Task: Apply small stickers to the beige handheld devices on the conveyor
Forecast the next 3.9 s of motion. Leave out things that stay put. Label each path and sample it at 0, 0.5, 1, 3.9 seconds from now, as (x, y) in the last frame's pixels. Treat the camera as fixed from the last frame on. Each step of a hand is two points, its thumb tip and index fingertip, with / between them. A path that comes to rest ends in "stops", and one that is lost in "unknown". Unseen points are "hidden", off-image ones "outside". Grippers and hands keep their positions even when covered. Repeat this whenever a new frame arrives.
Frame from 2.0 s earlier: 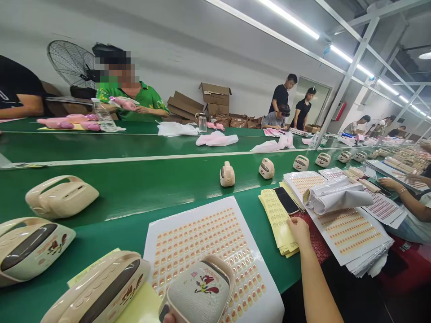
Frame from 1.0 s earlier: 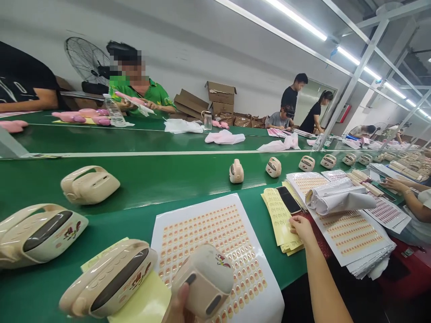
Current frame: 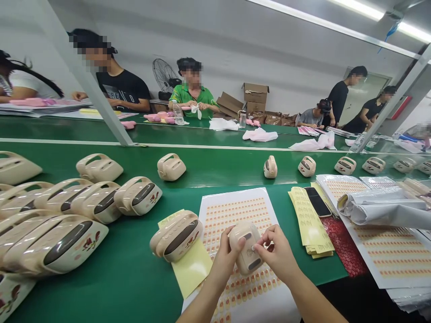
beige handheld device: (246, 248) (248, 246) (168, 211) (162, 196)
beige handheld device: (172, 167) (172, 167) (172, 167) (250, 256)
left hand: (241, 235)/(237, 228) (247, 258)/(235, 224) (136, 189)/(159, 198) (240, 243)/(245, 238)
right hand: (254, 246)/(258, 249) (264, 253)/(267, 221) (225, 234)/(243, 193) (310, 221)/(311, 227)

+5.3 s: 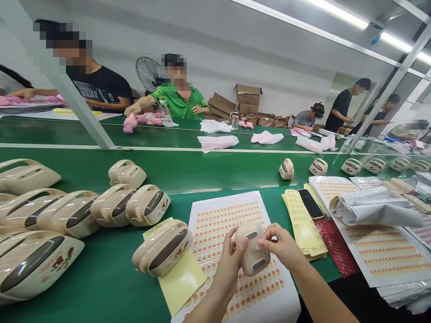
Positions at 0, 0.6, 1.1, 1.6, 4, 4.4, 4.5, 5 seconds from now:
beige handheld device: (252, 248) (247, 245) (221, 282) (70, 263) (98, 242) stops
beige handheld device: (127, 173) (127, 173) (127, 173) (127, 173) hidden hidden (245, 264) (251, 252)
left hand: (246, 235)/(239, 227) (229, 235)/(248, 231) (140, 313)/(204, 258) outside/(4, 296) unknown
right hand: (258, 243)/(263, 245) (265, 231)/(262, 229) (237, 255)/(236, 228) (224, 220)/(227, 206) (299, 221)/(300, 224) (297, 222)/(300, 225) (296, 222)/(300, 226) (252, 243)/(258, 246)

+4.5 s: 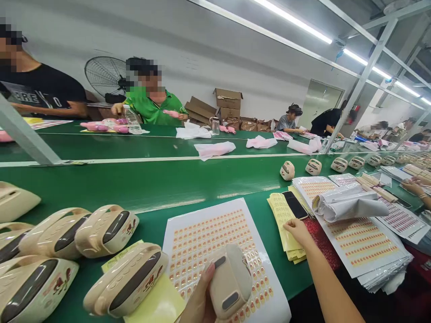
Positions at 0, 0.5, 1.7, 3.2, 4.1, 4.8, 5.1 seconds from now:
beige handheld device: (230, 280) (236, 265) (229, 262) (230, 270) outside hidden hidden
beige handheld device: (15, 200) (15, 200) (15, 200) (15, 200) (15, 200) (61, 190) (72, 193)
left hand: (213, 260)/(226, 257) (227, 248)/(225, 239) (218, 248)/(217, 242) (212, 287)/(212, 246) outside (54, 188)/(41, 188) (86, 188)/(77, 186)
right hand: (283, 225)/(286, 229) (236, 256)/(244, 257) (238, 258)/(235, 264) (241, 243)/(245, 231) (197, 234)/(204, 232) (204, 236)/(209, 242) (205, 236)/(208, 231)

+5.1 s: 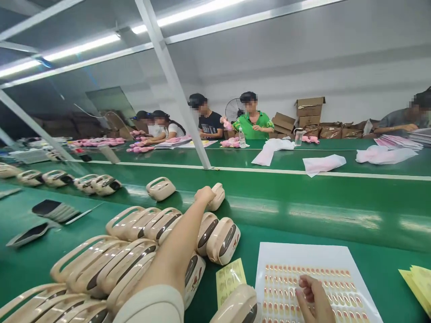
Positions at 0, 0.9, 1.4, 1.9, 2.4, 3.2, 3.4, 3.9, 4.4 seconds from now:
beige handheld device: (215, 196) outside outside outside outside outside outside outside outside
left hand: (220, 192)/(217, 189) outside unknown
right hand: (300, 289)/(301, 277) outside/(384, 321) outside outside outside outside outside outside outside

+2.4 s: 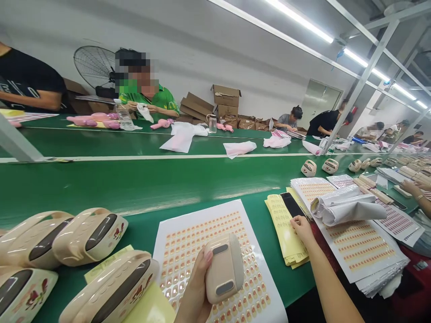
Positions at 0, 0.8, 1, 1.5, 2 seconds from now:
beige handheld device: (224, 267) (229, 259) (228, 258) (228, 259) (224, 259)
left hand: (212, 247)/(217, 247) (217, 243)/(213, 236) (217, 244)/(213, 237) (215, 244)/(212, 238) (226, 258)/(222, 241)
right hand: (290, 216)/(293, 222) (235, 248)/(240, 253) (234, 249)/(239, 253) (235, 248)/(237, 255) (240, 240)/(240, 247)

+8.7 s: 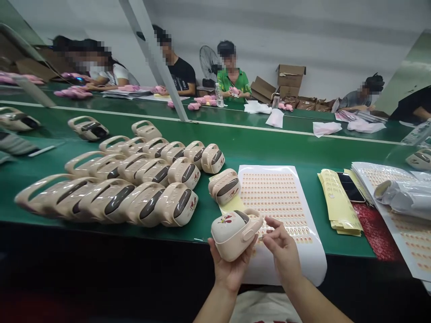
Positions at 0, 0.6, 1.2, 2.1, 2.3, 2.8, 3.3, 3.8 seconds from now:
beige handheld device: (236, 234) (242, 237) (243, 238) (240, 240) (239, 241) (226, 236) (230, 238) (223, 237)
left hand: (210, 234)/(231, 219) (222, 236)/(243, 219) (225, 235)/(242, 223) (227, 241)/(239, 226) (227, 241)/(238, 228) (203, 241)/(223, 221) (209, 242)/(224, 225) (203, 257)/(209, 231)
right hand: (260, 240)/(260, 245) (260, 236)/(257, 241) (260, 235)/(254, 238) (260, 243)/(251, 238) (256, 248)/(248, 239) (256, 252)/(250, 245) (256, 247)/(260, 227) (256, 238)/(264, 223)

